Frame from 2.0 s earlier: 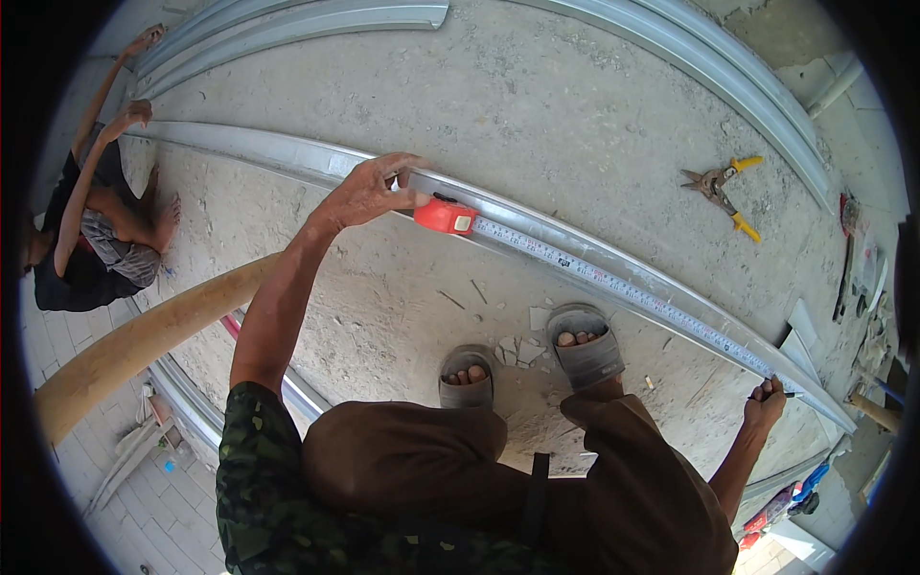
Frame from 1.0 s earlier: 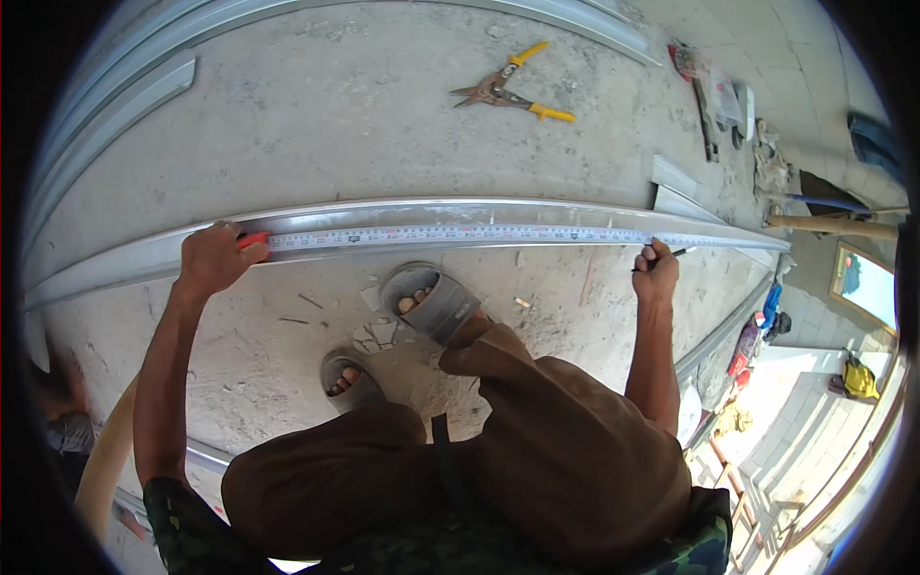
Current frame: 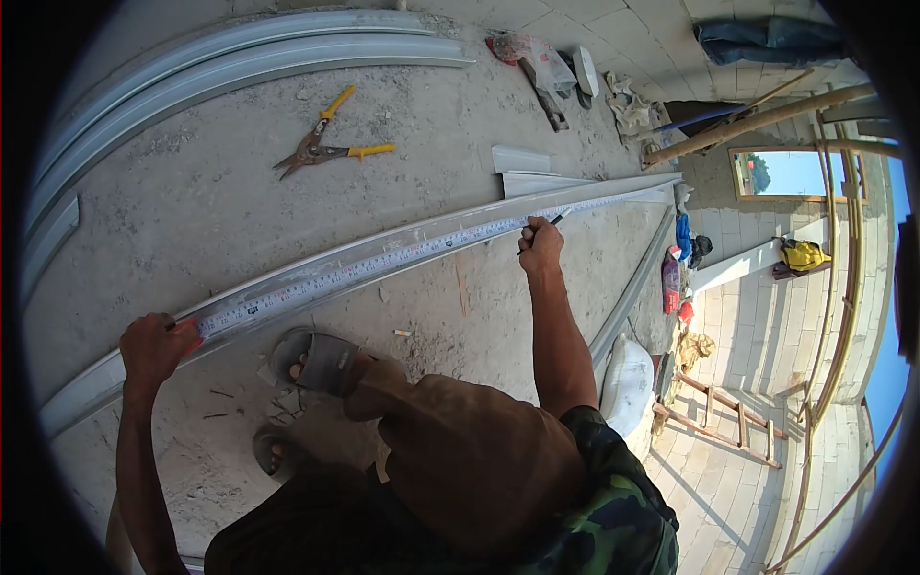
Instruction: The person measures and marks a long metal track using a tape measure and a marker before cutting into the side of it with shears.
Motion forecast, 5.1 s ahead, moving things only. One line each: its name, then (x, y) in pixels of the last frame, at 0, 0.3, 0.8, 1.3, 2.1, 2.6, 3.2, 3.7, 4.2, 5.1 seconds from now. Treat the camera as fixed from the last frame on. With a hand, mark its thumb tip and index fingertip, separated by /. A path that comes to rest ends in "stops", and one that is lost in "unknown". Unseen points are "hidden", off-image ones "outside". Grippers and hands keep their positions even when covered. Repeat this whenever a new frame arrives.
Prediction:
red tape measure: (184, 335) (195, 330) (158, 365) (143, 354) (167, 346) (128, 371) (119, 373) (123, 371) (137, 368) (101, 384)
black marker: (546, 226) (558, 229) (514, 254) (519, 249) (518, 243) (545, 242) (527, 250) (521, 248) (497, 249) (519, 229)
left hand: (184, 334)/(169, 334) (197, 325)/(179, 323) (159, 367)/(146, 369) (141, 355)/(128, 346) (169, 346)/(154, 347) (125, 371)/(113, 364) (118, 368)/(106, 358) (120, 374)/(107, 365) (134, 375)/(120, 366) (98, 384)/(88, 370)
right hand: (533, 219)/(535, 222) (541, 222)/(540, 226) (499, 248)/(501, 251) (507, 236)/(506, 241) (504, 231)/(506, 238) (534, 226)/(532, 230) (517, 234)/(517, 244) (524, 228)/(512, 231) (504, 224)/(489, 228) (510, 209)/(504, 218)

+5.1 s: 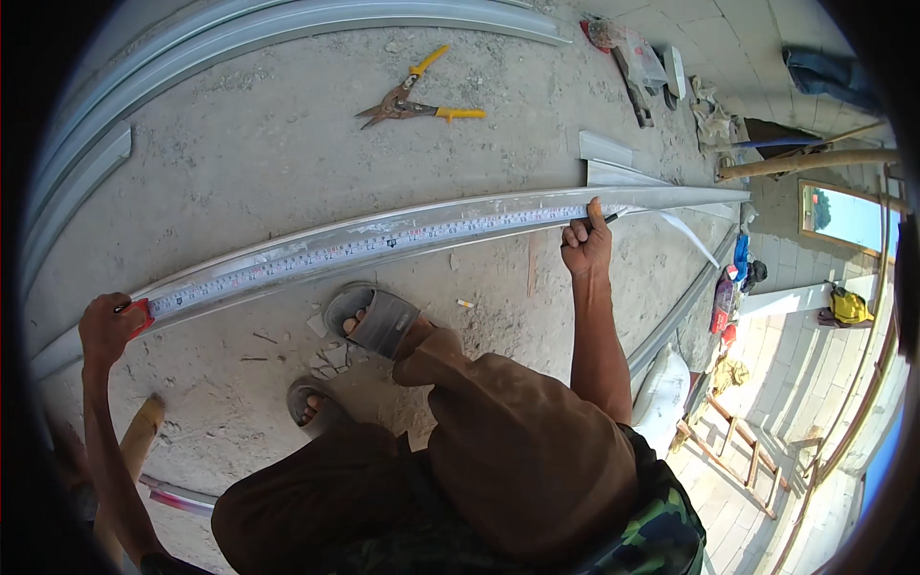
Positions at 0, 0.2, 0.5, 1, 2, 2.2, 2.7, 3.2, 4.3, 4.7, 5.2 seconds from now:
red tape measure: (138, 315) (149, 308) (145, 307) (160, 308) (205, 281) (157, 300) (164, 277) (157, 282) (205, 245) (178, 262) (204, 262)
black marker: (604, 221) (561, 223) (589, 226) (522, 248) (500, 220) (574, 203) (555, 170) (569, 154) (417, 204) (489, 186) (358, 210)
left hand: (135, 314)/(126, 300) (144, 304)/(136, 292) (137, 308)/(130, 298) (152, 310)/(142, 298) (209, 283)/(195, 272) (168, 299)/(156, 288) (174, 278)/(159, 271) (172, 279)/(158, 270) (204, 246)/(191, 238) (191, 257)/(176, 251) (216, 262)/(198, 255)
right hand: (598, 200)/(591, 208) (546, 203)/(545, 218) (578, 209)/(572, 219) (512, 231)/(508, 242) (492, 200)/(477, 211) (566, 183)/(548, 188) (538, 143)/(535, 162) (551, 121)/(545, 137) (383, 204)/(381, 220) (480, 166)/(447, 178) (324, 215)/(326, 230)

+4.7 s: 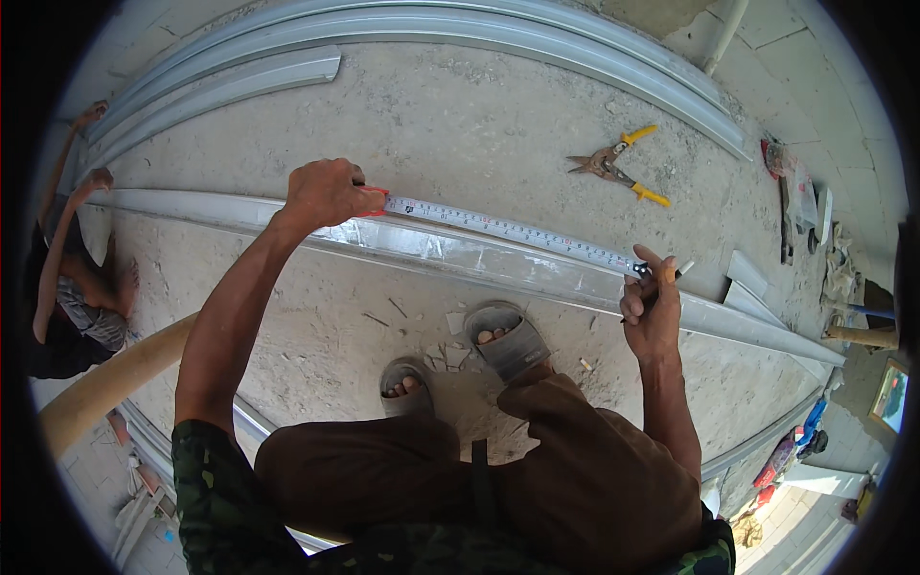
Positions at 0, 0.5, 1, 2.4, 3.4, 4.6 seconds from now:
red tape measure: (369, 201) (394, 215) (424, 223) (575, 45) stops
black marker: (667, 279) (562, 247) (537, 241) (614, 41) (565, 95) (493, 145)
white marker cap: hidden hidden hidden (356, 191) (377, 179) (457, 208)
left hand: (376, 202)/(357, 188) (399, 219)/(378, 202) (423, 235)/(408, 205) (359, 160)/(376, 154) (371, 148)/(386, 146) (477, 200)/(489, 196)
right hand: (669, 259)/(635, 255) (535, 238)/(522, 249) (503, 242)/(503, 253) (588, 36)/(592, 55) (567, 53)/(545, 83) (472, 129)/(467, 127)

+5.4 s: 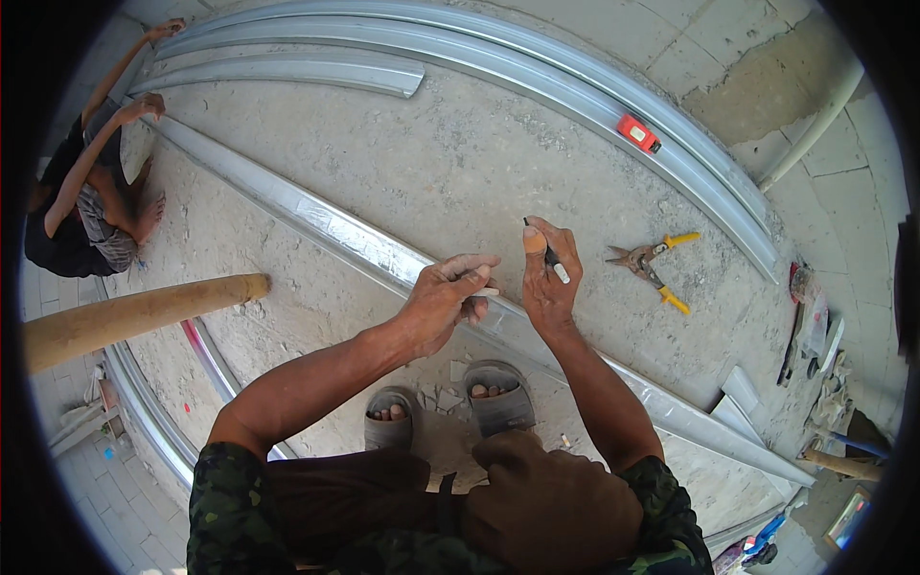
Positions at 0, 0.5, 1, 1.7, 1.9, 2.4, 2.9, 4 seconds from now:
black marker: (548, 252) (539, 238) (529, 296) (508, 305) (484, 304) (470, 252) (435, 195) hidden
white marker cap: (486, 292) (489, 301) (454, 250) (473, 269) (455, 264) (435, 219) (403, 177) hidden
yellow-handled shears: (645, 263) (645, 263) (645, 263) (645, 263) (645, 263) (645, 263) (651, 263) (671, 242)
left hand: (486, 270)/(494, 266) (495, 280)/(501, 269) (442, 237)/(447, 236) (465, 252)/(470, 252) (453, 253)/(458, 252) (430, 206)/(434, 203) (396, 163)/(396, 164) (528, 174)/(517, 159)
right hand: (523, 241)/(530, 221) (514, 224)/(520, 209) (505, 288)/(504, 277) (479, 299)/(486, 281) (464, 300)/(469, 281) (548, 275)/(558, 232) (674, 314)/(683, 296) (675, 310)/(688, 313)

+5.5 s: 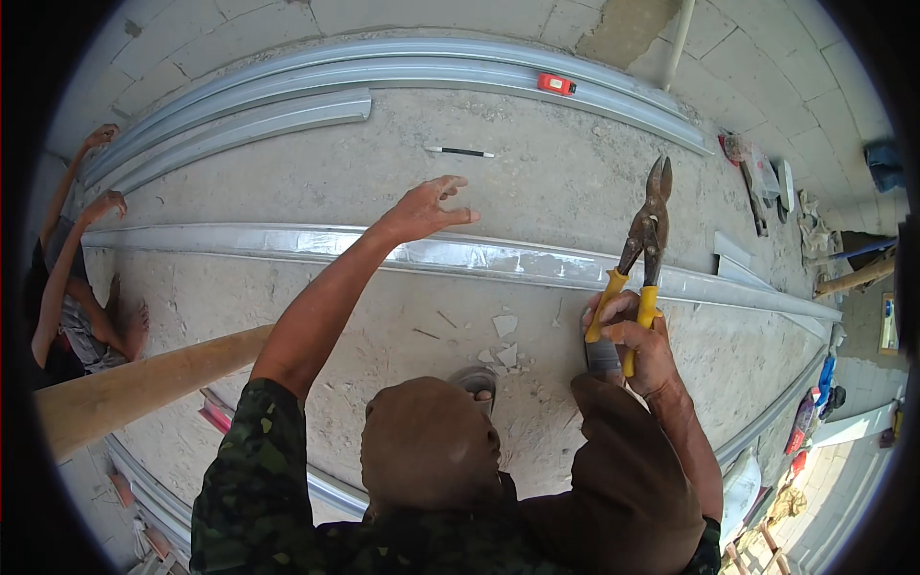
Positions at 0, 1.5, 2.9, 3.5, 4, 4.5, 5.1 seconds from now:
yellow-handled shears: (644, 247) (530, 333) (505, 350) (490, 340) (483, 331) stops
long metal track: (467, 259) (450, 273) (468, 274) stops
left hand: (475, 222)/(462, 188) (402, 291)/(407, 247) (440, 285)/(433, 257) (432, 276)/(434, 262) stops
right hand: (611, 340)/(604, 323) (518, 409)/(514, 401) (507, 420)/(511, 417) (475, 415)/(483, 412) (471, 405)/(479, 396) (457, 397)/(467, 386) (462, 386)/(470, 380)

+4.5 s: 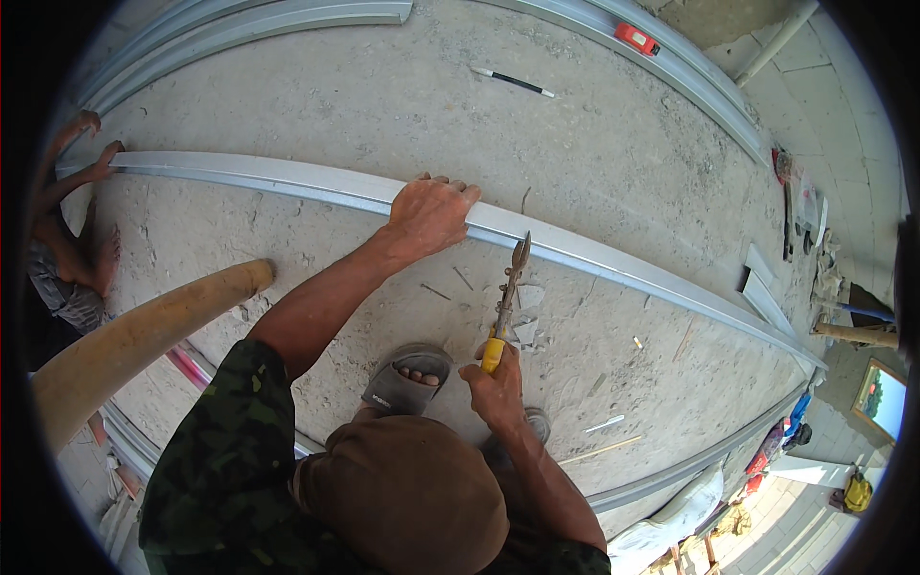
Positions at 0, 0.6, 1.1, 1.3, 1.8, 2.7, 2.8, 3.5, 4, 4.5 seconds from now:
left hand: (451, 222)/(458, 203) (452, 222)/(460, 202) (462, 221)/(471, 192) (493, 309)/(476, 266) (517, 345)/(507, 325) (516, 353)/(502, 335) (515, 354)/(502, 337) (487, 231)/(487, 178) (472, 251)/(481, 212) (490, 312)/(481, 249)
right hand: (463, 374)/(475, 360) (468, 359)/(477, 351) (473, 355)/(483, 355) (474, 356)/(482, 352) (467, 352)/(491, 328) (470, 365)/(491, 351) (470, 365)/(491, 352) (465, 371)/(482, 344) (472, 372)/(491, 339) (471, 366)/(484, 355)

